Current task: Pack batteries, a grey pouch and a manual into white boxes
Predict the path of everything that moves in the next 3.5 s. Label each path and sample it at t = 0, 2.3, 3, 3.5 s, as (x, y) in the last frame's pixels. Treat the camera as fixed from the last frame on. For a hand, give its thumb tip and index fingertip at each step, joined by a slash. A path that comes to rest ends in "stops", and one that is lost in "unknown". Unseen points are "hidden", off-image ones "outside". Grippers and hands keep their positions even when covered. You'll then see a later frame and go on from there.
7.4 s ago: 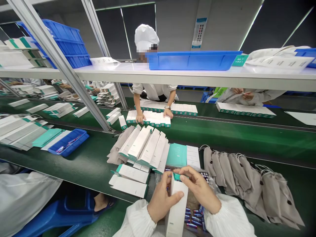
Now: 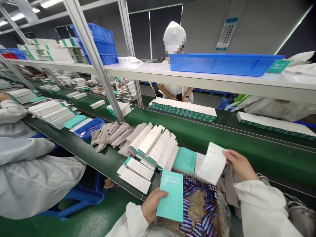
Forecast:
teal user manual: (171, 196) (193, 208) (195, 185) (178, 194)
white paper leaflet: (212, 163) (185, 215) (189, 188) (175, 205)
grey drawstring pouch: hidden (224, 229) (206, 235) (189, 212)
left hand: (169, 191)/(171, 186) (192, 198)/(195, 198) (185, 185)/(189, 190) (185, 191)/(191, 185)
right hand: (222, 151)/(220, 154) (230, 220)/(213, 195) outside/(200, 203) (197, 206)/(199, 182)

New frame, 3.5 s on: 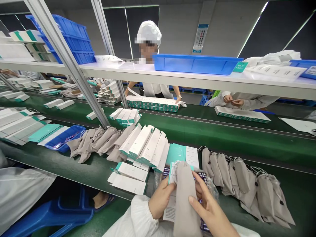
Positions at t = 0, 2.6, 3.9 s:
teal user manual: (174, 188) (197, 177) hidden
white paper leaflet: (173, 196) (197, 183) hidden
grey drawstring pouch: (186, 201) (205, 181) hidden
white box with teal ends: (151, 145) (146, 138) (194, 189)
left hand: (180, 183)/(185, 176) (150, 152)/(144, 141) unknown
right hand: (191, 194)/(191, 172) (200, 176)/(200, 169) (198, 185)/(196, 188)

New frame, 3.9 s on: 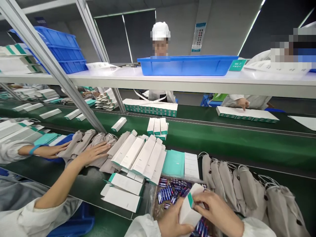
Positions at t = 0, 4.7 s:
right hand: (195, 204)/(192, 207) (200, 198)/(202, 193)

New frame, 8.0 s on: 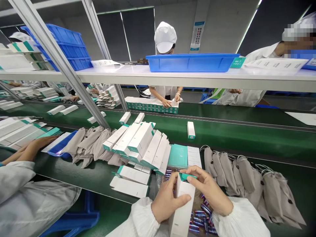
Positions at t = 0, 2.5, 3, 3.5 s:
white box with teal ends: (183, 205) (177, 118) stops
teal user manual: (178, 155) (178, 155) (176, 155) (180, 174)
right hand: (187, 176)/(185, 173) (177, 148)/(177, 146) (180, 149)/(179, 148) (191, 193)/(190, 196)

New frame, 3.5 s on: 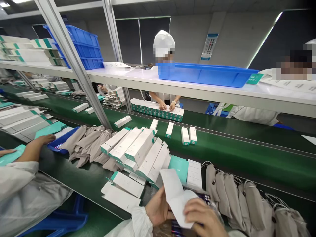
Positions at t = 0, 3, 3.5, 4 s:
teal user manual: (178, 196) (184, 219) (190, 209) (174, 220)
white paper leaflet: (195, 173) (177, 218) (184, 206) (173, 225)
grey drawstring pouch: (253, 205) (240, 198) outside (192, 236)
left hand: (169, 183)/(181, 194) (181, 210)/(182, 207) (183, 206)/(190, 201) (181, 222)/(185, 209)
right hand: (188, 221)/(186, 224) (239, 183)/(238, 180) outside/(189, 227) (193, 217)/(190, 193)

